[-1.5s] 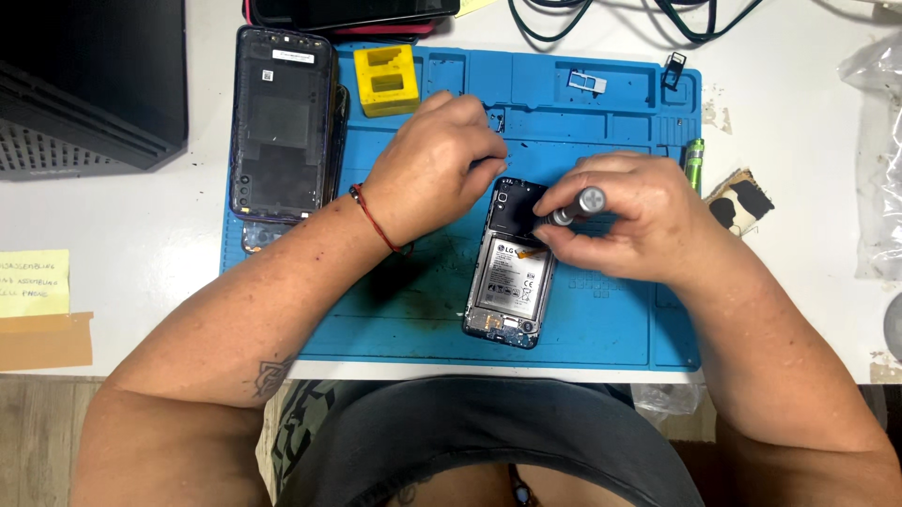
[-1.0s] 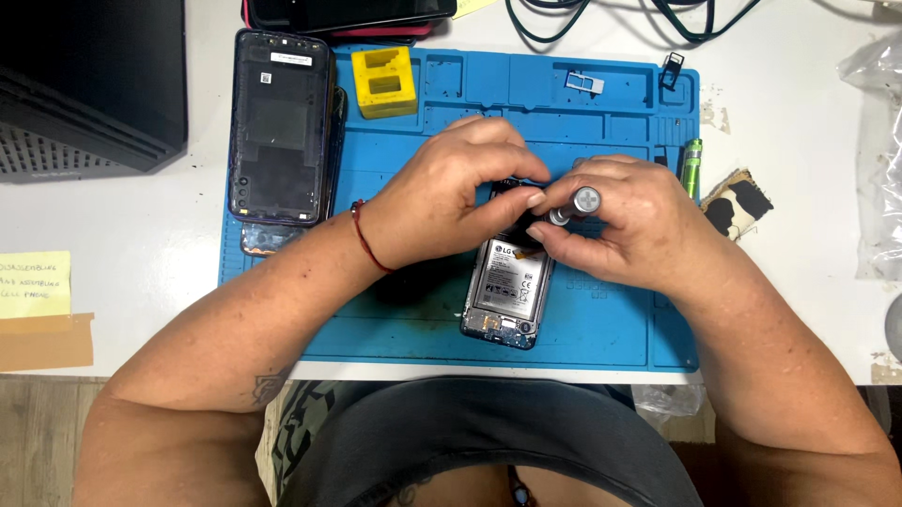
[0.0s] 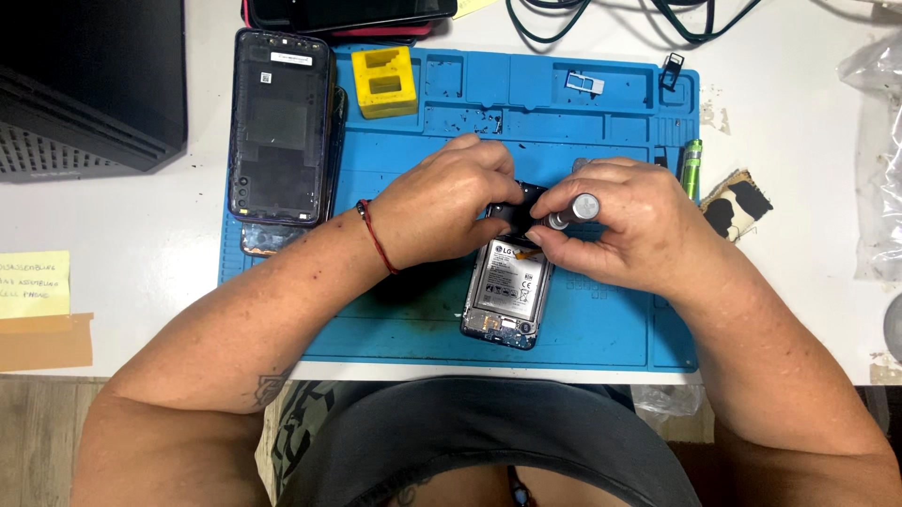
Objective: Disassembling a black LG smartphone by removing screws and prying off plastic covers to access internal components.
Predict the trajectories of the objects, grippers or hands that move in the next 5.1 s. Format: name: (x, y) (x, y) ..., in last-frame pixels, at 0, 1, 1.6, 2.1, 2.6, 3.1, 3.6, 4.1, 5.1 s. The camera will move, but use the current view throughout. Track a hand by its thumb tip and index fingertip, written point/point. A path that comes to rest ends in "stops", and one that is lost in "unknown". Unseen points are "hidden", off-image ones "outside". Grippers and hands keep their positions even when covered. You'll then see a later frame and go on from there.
gray precision screwdriver: (569, 215) (553, 206) (542, 201) (546, 198) (628, 140) (582, 196) (580, 212) (581, 232) (583, 240)
left hand: (506, 227)/(517, 211) (575, 223)/(581, 191) (574, 219)/(565, 188) (572, 218)/(568, 182) (544, 193)/(552, 157) (501, 234)/(509, 178) (510, 242)/(513, 179) (507, 236)/(503, 192) (478, 216)/(477, 227)
right hand: (528, 234)/(533, 215) (520, 246)/(533, 158) (581, 178)/(626, 53) (536, 263)/(528, 182) (606, 163)/(596, 158) (563, 251)/(559, 184) (561, 246)/(552, 199) (573, 245)/(563, 224) (563, 249)/(561, 248)

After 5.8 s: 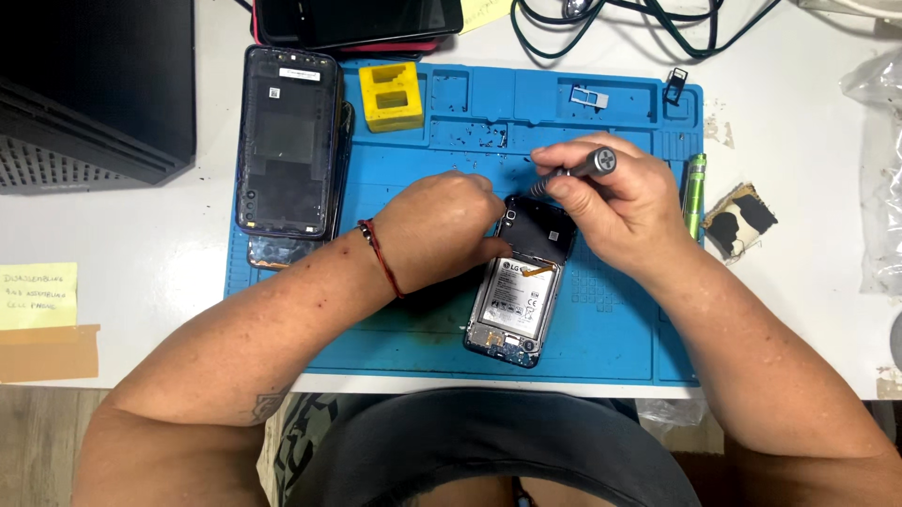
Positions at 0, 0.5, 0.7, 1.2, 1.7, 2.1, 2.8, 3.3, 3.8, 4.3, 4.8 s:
gray precision screwdriver: (571, 175) (568, 175) (591, 186) (571, 213) (577, 214) (583, 205) (608, 181) (584, 181) (571, 175) (570, 175) (562, 168)
left hand: (502, 249)/(484, 227) (500, 249)/(485, 225) (501, 248)/(484, 224) (503, 248)/(489, 222) (499, 245)/(494, 214) (521, 249)/(529, 224) (466, 125)/(458, 124) (476, 147)/(473, 142) (496, 192)/(504, 192) (496, 198)/(502, 198) (492, 193)/(498, 199)
right hand: (546, 178)/(540, 155) (542, 178)/(538, 159) (568, 181)/(555, 181) (541, 218)/(535, 213) (546, 218)/(539, 213) (551, 208)/(549, 197) (576, 186)/(574, 169) (554, 191)/(554, 169) (539, 181)/(544, 162) (538, 179)/(542, 163) (522, 170)/(531, 164)

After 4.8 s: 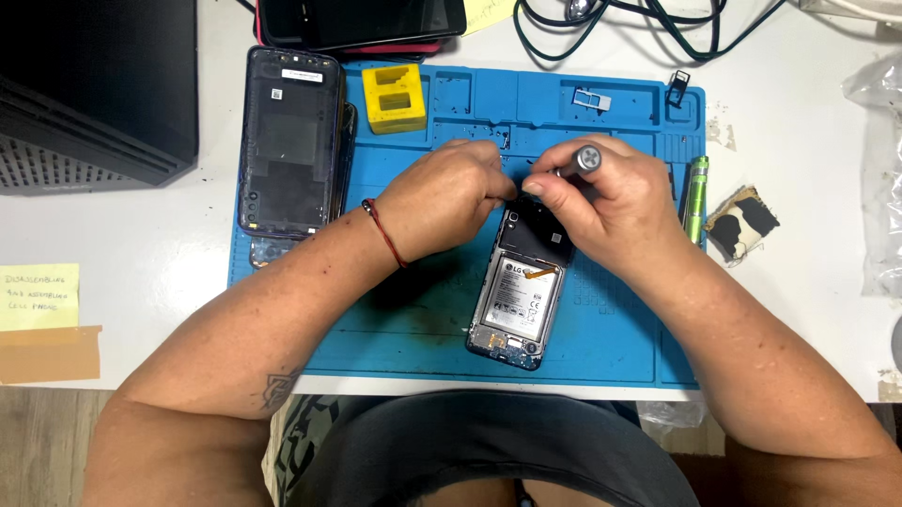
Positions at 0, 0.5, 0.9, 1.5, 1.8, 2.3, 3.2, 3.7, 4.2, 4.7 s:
gray precision screwdriver: (567, 172) (559, 167) (549, 157) (538, 157) (556, 162) (560, 169) (544, 158) (539, 157) (556, 163) (592, 155)
left hand: (495, 196)/(502, 202) (572, 179)/(590, 144) (563, 165)/(571, 142) (538, 161)/(559, 139) (561, 170)/(582, 134) (577, 183)/(587, 148) (562, 164)/(570, 132) (562, 165)/(566, 131) (572, 178)/(582, 127) (507, 195)/(508, 196)
right hand: (527, 173)/(535, 167) (535, 178)/(536, 154) (523, 180)/(553, 164) (522, 188)/(516, 173) (538, 175)/(553, 176) (531, 188)/(559, 167) (525, 175)/(598, 54) (593, 127)/(654, 33) (535, 180)/(552, 182) (565, 171)/(579, 148)

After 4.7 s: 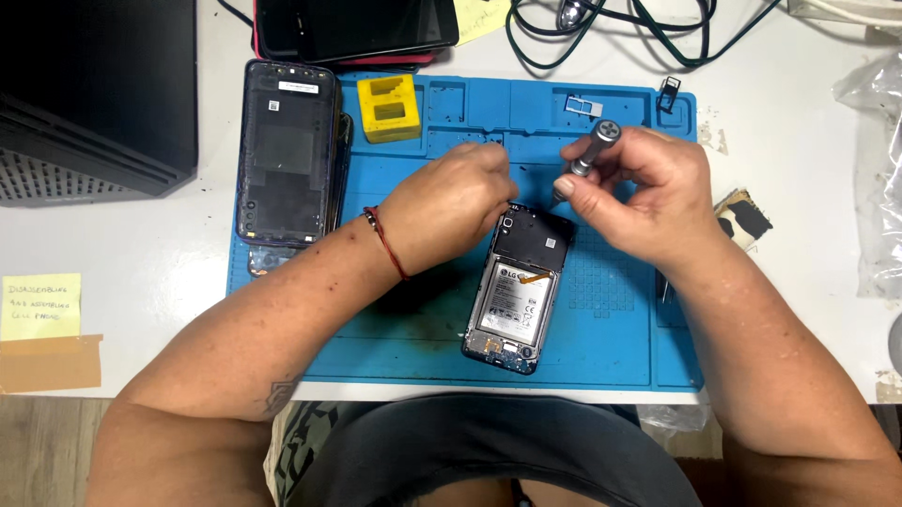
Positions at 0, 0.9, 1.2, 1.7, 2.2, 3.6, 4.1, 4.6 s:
gray precision screwdriver: (584, 161) (572, 180) (569, 186) (589, 169) (586, 207) (596, 186) (640, 146) (601, 184)
black plastic motherboard cover: (533, 238) (533, 238) (533, 238) (533, 238) (534, 238) (545, 223) (568, 153) (525, 172)
left hand: (502, 201)/(503, 202) (507, 188)/(510, 198) (507, 189)/(509, 196) (501, 199)/(499, 197) (503, 274)/(508, 214) (511, 212)/(533, 174) (507, 189)/(515, 153) (498, 175)/(509, 165)
right hand: (557, 177)/(571, 154) (544, 194)/(558, 178) (541, 199)/(554, 185) (558, 183)/(573, 168) (576, 210)/(578, 218) (567, 213)/(567, 207) (589, 162)/(595, 150) (551, 183)/(553, 165)

